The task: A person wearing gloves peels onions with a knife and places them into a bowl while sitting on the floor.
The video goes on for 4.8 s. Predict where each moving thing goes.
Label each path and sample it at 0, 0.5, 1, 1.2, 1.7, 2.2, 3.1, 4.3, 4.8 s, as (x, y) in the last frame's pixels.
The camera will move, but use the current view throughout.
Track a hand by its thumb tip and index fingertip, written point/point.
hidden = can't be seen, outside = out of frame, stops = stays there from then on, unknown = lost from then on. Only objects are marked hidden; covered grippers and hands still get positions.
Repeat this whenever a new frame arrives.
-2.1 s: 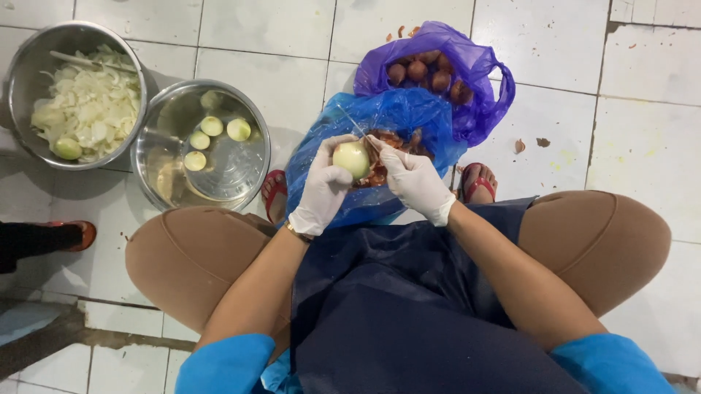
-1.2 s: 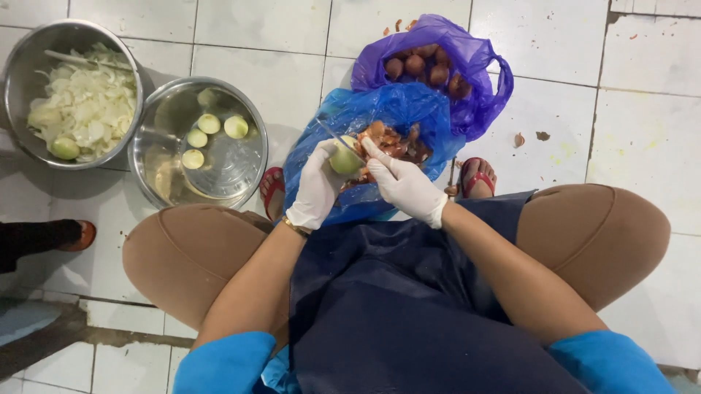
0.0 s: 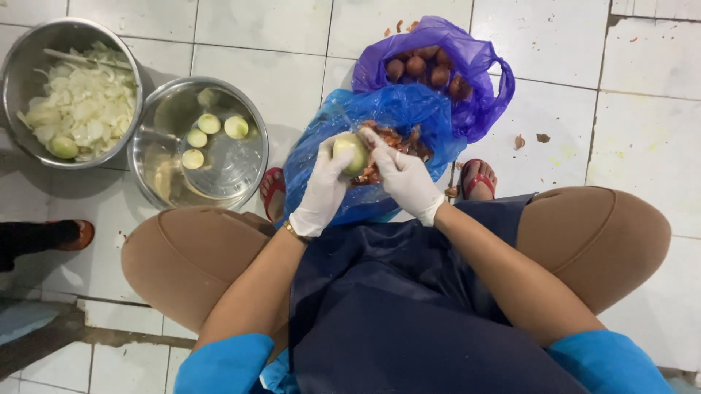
pink-handled knife: (370, 147) (392, 154) (403, 155) (391, 155) (387, 148) (405, 146) (434, 125) (318, 142) (311, 147)
peeled onion: (349, 154) (340, 156) (262, 137) (248, 140) (254, 137) (216, 152) stops
onion: (394, 69) (394, 69) (394, 69) (394, 69) (394, 69) (394, 69) (405, 47) (307, 166) (305, 170)
left hand: (350, 150)/(344, 137) (334, 142)/(342, 133) (246, 129)/(265, 131) (232, 128)/(254, 124) (242, 122)/(253, 121) (266, 95)/(255, 92) (419, 42)/(410, 37) (318, 118)/(320, 142) (311, 130)/(317, 154)
right hand: (375, 152)/(367, 133) (390, 146)/(391, 119) (394, 142)/(398, 132) (389, 155)/(383, 137) (385, 154)/(388, 127) (407, 152)/(412, 139) (444, 129)/(435, 121) (448, 124)/(438, 126) (471, 196)/(490, 186)

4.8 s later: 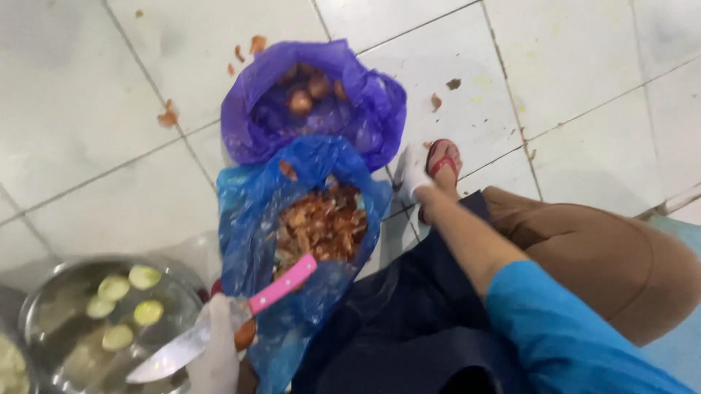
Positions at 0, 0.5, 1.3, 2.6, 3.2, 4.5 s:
pink-handled knife: (230, 316) (252, 282) (253, 300) (260, 365) (264, 301) (343, 266)
onion: (241, 333) (249, 300) (255, 296) (243, 302) (244, 343) (241, 338)
left hand: (217, 300)/(241, 313) (220, 260)/(234, 266) (221, 280)/(224, 268) (194, 308)/(223, 304) (230, 328)/(245, 336) (206, 346)/(226, 323)
right hand: (416, 173)/(429, 152) (416, 115)/(425, 117) (294, 336)/(260, 276) (273, 377)/(237, 328) (263, 318)/(270, 298) (321, 271)/(313, 234)

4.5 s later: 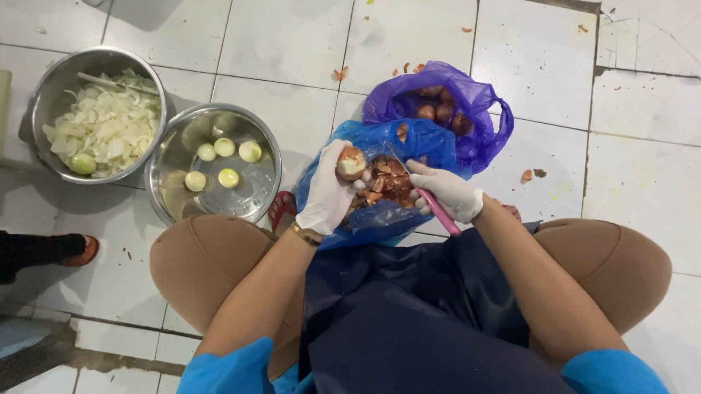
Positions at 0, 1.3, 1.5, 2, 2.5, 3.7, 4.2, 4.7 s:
pink-handled knife: (421, 190) (388, 160) (377, 175) (387, 161) (371, 185) (396, 166) (383, 186) (375, 188)
onion: (350, 164) (367, 166) (367, 166) (373, 168) (366, 177) (368, 181) (381, 178) (371, 185)
left hand: (343, 141)/(351, 148) (355, 141)/(373, 153) (355, 140)/(377, 153) (354, 142)/(372, 152) (368, 160)/(382, 166) (364, 160)/(374, 167) (366, 153)/(382, 167) (361, 167)/(362, 164)
right hand: (410, 176)/(413, 160) (388, 162)/(380, 141) (387, 185)/(384, 148) (387, 166)/(382, 148) (375, 192)/(380, 157) (395, 166)/(391, 154) (390, 192)/(396, 163) (377, 197)/(382, 167)

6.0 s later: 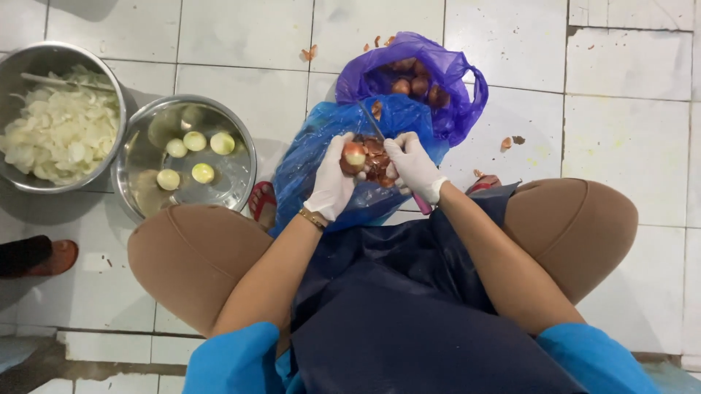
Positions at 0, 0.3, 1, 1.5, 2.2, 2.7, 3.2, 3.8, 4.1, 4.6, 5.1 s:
pink-handled knife: (392, 154) (386, 159) (350, 159) (357, 153) (351, 157) (352, 156) (350, 159) (349, 159) (359, 150) (361, 152) (378, 144)
onion: (353, 158) (348, 158) (343, 154) (344, 157) (344, 157) (344, 152) (344, 154) (343, 155) (345, 155) (345, 156) (352, 143)
left hand: (339, 133)/(355, 133) (328, 133)/(353, 139) (336, 143)/(349, 137) (335, 142)/(349, 140) (336, 143)/(350, 142) (329, 133)/(340, 134) (318, 139)/(338, 141) (320, 137)/(341, 147) (326, 128)/(346, 140) (324, 130)/(344, 137) (347, 130)/(347, 130)
right hand: (388, 142)/(392, 149) (381, 148)/(379, 146) (359, 168)/(354, 142) (357, 159)/(351, 138) (354, 163)/(350, 140) (361, 160)/(354, 135) (356, 168)/(348, 143) (355, 168)/(352, 151) (358, 153)/(356, 138) (367, 158)/(358, 141) (385, 137)/(373, 127)

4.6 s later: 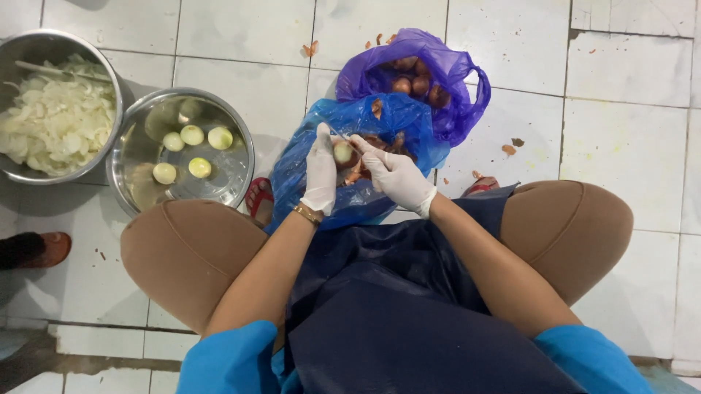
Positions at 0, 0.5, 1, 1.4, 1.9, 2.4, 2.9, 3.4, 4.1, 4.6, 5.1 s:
pink-handled knife: (359, 151) (376, 143) (373, 145) (358, 144) (379, 142) (358, 155) (367, 139) (360, 143) (362, 143) (357, 150) (355, 155)
onion: (344, 154) (351, 142) (352, 146) (350, 148) stops
left hand: (323, 128)/(343, 135) (346, 128)/(346, 128) (337, 128)/(351, 122) (340, 133)/(347, 131) (345, 145)/(351, 121) (339, 129)/(351, 128) (348, 150)/(350, 131) (344, 141)/(347, 130) (350, 145)/(355, 127) (357, 152)/(356, 128) (362, 150)/(359, 132)
right hand: (365, 157)/(356, 140) (384, 136)/(372, 126) (370, 138)/(357, 144) (353, 151)/(350, 128) (383, 137)/(375, 120) (365, 166)/(360, 136) (369, 148)/(365, 123) (365, 153)/(362, 133) (356, 151)/(349, 127) (356, 155)/(353, 129) (359, 163)/(356, 140)

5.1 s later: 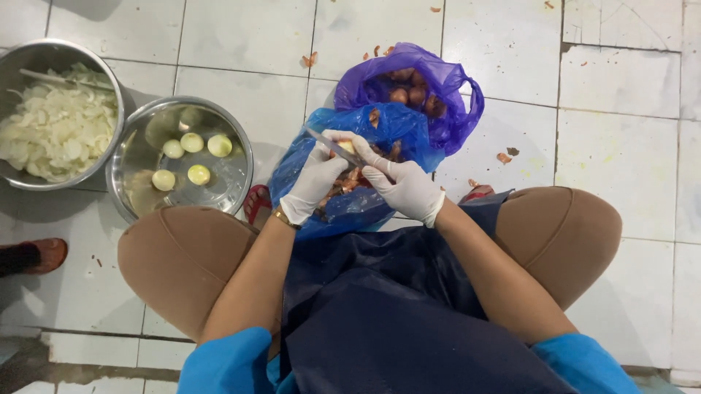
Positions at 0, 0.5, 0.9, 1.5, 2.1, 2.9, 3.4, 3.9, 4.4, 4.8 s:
pink-handled knife: (353, 160) (359, 158) (351, 160) (353, 154) (352, 155) (362, 148) (363, 146) (347, 154) (347, 154) (364, 135)
onion: (343, 153) (343, 154) (341, 155) (344, 147) (343, 150) (341, 151) (333, 139) (335, 149) stops
left hand: (360, 155)/(357, 138) (358, 161)/(362, 138) (361, 158)/(362, 141) (344, 159)/(342, 127) (347, 154)/(341, 131) (350, 160)/(340, 131) (330, 129)/(332, 121) (320, 137)/(340, 123) (325, 136)/(342, 128) (332, 152)/(339, 128)
right hand: (356, 168)/(354, 145) (370, 162)/(362, 150) (364, 169)/(356, 146) (366, 162)/(358, 133) (356, 163)/(350, 137) (368, 149)/(355, 140) (378, 151)/(368, 134) (359, 165)/(351, 141) (352, 162)/(347, 137) (374, 141)/(363, 134)

